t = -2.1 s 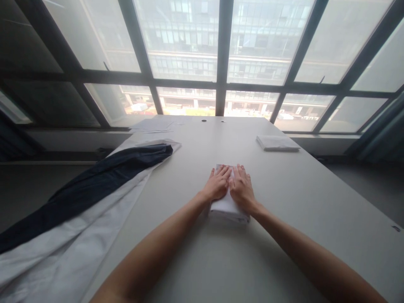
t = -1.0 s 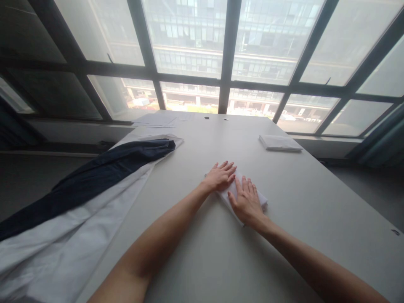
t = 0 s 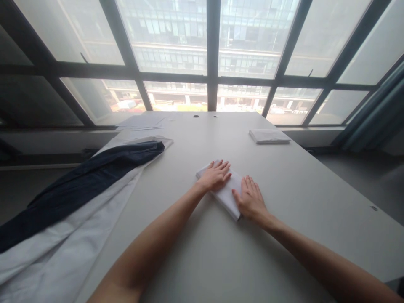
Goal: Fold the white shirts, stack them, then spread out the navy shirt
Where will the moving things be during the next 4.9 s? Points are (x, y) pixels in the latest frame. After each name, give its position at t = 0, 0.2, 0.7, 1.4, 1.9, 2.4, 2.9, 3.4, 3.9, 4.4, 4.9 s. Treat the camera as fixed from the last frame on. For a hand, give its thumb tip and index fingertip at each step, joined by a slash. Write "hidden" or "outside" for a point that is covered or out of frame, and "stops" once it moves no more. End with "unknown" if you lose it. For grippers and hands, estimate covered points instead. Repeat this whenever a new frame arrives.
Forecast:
folded white shirt: (227, 189) (228, 188) (236, 183) (233, 181) (238, 181) (239, 165) (239, 142) (240, 145) (272, 138) (278, 121) (275, 124)
left hand: (229, 173)/(231, 165) (221, 169)/(220, 161) (232, 174)/(232, 164) (215, 172)/(205, 174) (219, 168)/(215, 163) (226, 153)/(208, 131) (224, 131)/(205, 118) (216, 138)/(203, 131) (245, 144)/(242, 143) (260, 131)/(257, 126) (259, 132)/(257, 128)
right hand: (234, 190)/(243, 178) (237, 191)/(243, 178) (245, 182)/(244, 170) (253, 188)/(264, 200) (253, 188)/(264, 197) (251, 175)/(251, 179) (245, 178)/(233, 179) (255, 171)/(251, 170) (286, 149)/(284, 149) (289, 125)/(289, 124) unknown

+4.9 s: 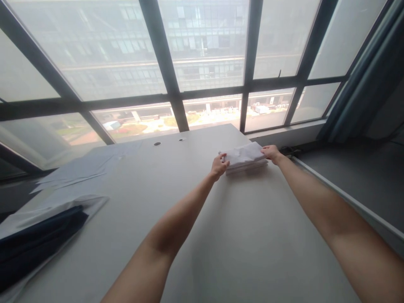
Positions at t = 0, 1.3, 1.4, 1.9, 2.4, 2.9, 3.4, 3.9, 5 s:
navy button-up shirt: (28, 247) (28, 247) (28, 247) (28, 247) (28, 247) (28, 247) outside outside (119, 281)
left hand: (229, 162)/(227, 154) (163, 231)/(170, 221) (156, 245)/(164, 233) (152, 277)/(162, 264) (157, 280)/(167, 272) (123, 276)/(132, 262) outside outside outside

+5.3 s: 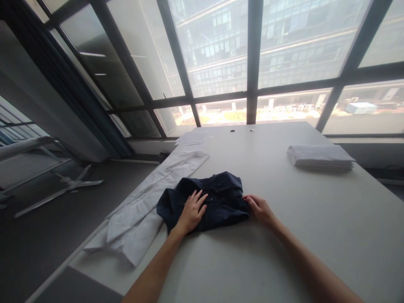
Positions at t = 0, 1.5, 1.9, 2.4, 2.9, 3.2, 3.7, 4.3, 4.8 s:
navy button-up shirt: (203, 202) (204, 208) (213, 206) (213, 210) (216, 218) (214, 217) (228, 212) (233, 213) (228, 219)
left hand: (205, 205)/(208, 195) (202, 202)/(205, 190) (222, 215)/(224, 197) (227, 228)/(234, 215) (214, 210)/(217, 203) (213, 210)/(217, 204) (217, 217)/(224, 208) (220, 215)/(223, 202) (227, 231)/(227, 213)
right hand: (246, 199)/(241, 200) (226, 227)/(224, 203) (269, 194)/(265, 181) (275, 213)/(259, 204) (273, 205)/(268, 202) (260, 207)/(255, 206) (307, 185)/(310, 179) (264, 223)/(264, 207) (265, 198)/(261, 183)

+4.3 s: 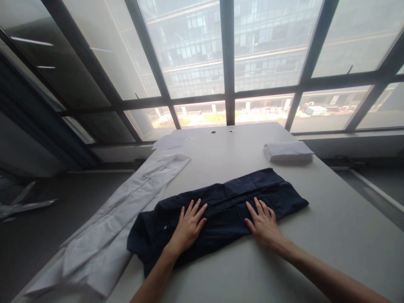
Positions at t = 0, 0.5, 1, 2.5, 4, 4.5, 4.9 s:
navy button-up shirt: (218, 214) (211, 218) (215, 214) (228, 209) stops
left hand: (205, 218)/(208, 204) (213, 233)/(212, 215) (197, 232)/(208, 218) (226, 193)/(224, 181) (217, 209)/(219, 198) (213, 208)/(217, 200) (212, 212)/(217, 202)
right hand: (248, 219)/(247, 204) (248, 195)/(243, 181) (230, 214)/(233, 197) (229, 204)/(238, 190) (247, 206)/(244, 199) (248, 212)/(245, 200) (248, 216)/(245, 202)

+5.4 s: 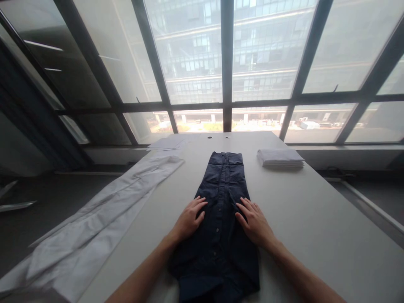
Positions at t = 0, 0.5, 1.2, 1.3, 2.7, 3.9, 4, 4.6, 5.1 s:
navy button-up shirt: (220, 210) (220, 210) (220, 210) (220, 210) (220, 210) (220, 210) (220, 210) (222, 218) (222, 218)
left hand: (203, 211)/(208, 203) (203, 212)/(209, 203) (203, 212)/(209, 203) (203, 212)/(209, 203) (203, 216)/(209, 205) (204, 218)/(209, 207) (204, 218)/(209, 206) (205, 218)/(209, 207) (208, 219)/(209, 207)
right hand: (236, 213)/(235, 203) (237, 213)/(235, 203) (238, 211)/(236, 202) (237, 212)/(236, 203) (238, 220)/(236, 204) (237, 216)/(236, 205) (238, 212)/(237, 204) (247, 203)/(243, 201) (231, 212)/(230, 206)

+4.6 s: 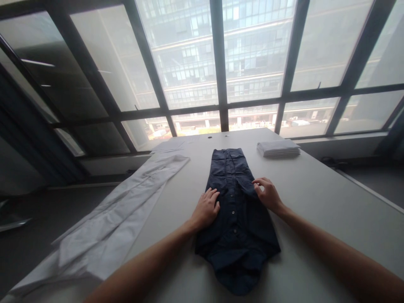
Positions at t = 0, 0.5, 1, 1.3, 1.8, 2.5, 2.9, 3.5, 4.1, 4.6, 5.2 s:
left hand: (218, 202)/(220, 193) (221, 203)/(220, 193) (221, 203)/(221, 193) (221, 203)/(220, 193) (221, 202)/(220, 193) (220, 202)/(220, 192) (220, 203)/(221, 191) (225, 206)/(228, 195) (220, 199)/(224, 195) (190, 190)/(192, 185) (210, 193)/(210, 183)
right hand: (255, 184)/(251, 184) (242, 194)/(240, 190) (253, 187)/(248, 181) (279, 190)/(276, 182) (257, 189)/(255, 183) (257, 190)/(256, 182) (256, 190)/(255, 183) stops

